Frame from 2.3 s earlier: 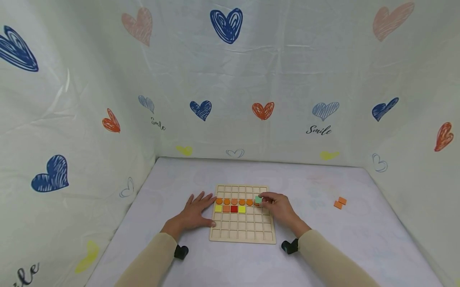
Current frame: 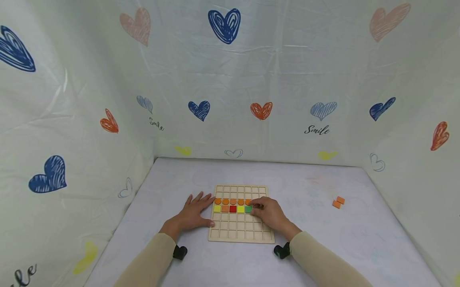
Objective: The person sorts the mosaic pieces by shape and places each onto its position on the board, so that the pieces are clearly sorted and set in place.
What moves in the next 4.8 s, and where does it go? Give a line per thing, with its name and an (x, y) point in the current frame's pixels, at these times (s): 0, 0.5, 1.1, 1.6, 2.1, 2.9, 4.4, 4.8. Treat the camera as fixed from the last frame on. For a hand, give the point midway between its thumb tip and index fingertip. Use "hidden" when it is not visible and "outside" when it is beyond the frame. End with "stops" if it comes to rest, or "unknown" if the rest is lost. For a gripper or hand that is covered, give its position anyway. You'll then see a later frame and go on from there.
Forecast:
orange square mosaic tile: (336, 204) (336, 204) (336, 204) (336, 204) (336, 204) (303, 205) (292, 200) (283, 197)
right hand: (248, 211) (257, 201) (294, 197) (330, 202) (343, 208) (305, 208) (294, 201) (286, 199)

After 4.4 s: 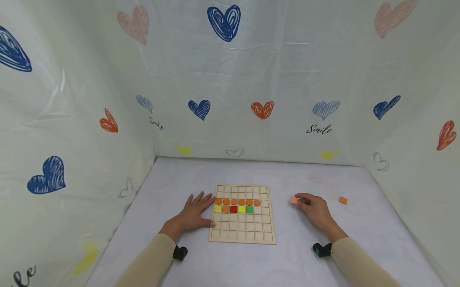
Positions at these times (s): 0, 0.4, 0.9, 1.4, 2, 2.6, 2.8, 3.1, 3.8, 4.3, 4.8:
orange square mosaic tile: (294, 200) (285, 198) (272, 201) (263, 207) (259, 209) stops
right hand: (296, 201) (287, 199) (274, 203) (263, 209) (260, 212) (258, 212) (258, 213) (258, 214) (257, 213) (257, 213) (263, 208)

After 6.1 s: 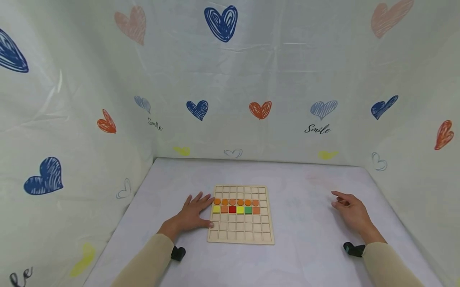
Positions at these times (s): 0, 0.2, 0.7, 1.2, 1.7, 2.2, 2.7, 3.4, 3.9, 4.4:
orange square mosaic tile: (342, 201) (342, 201) (342, 201) (341, 200) (330, 201) (317, 198) (310, 199) (284, 199) (271, 206) (265, 210)
right hand: (333, 199) (340, 200) (348, 201) (348, 203) (333, 204) (319, 200) (311, 200) (286, 201) (272, 207) (265, 212)

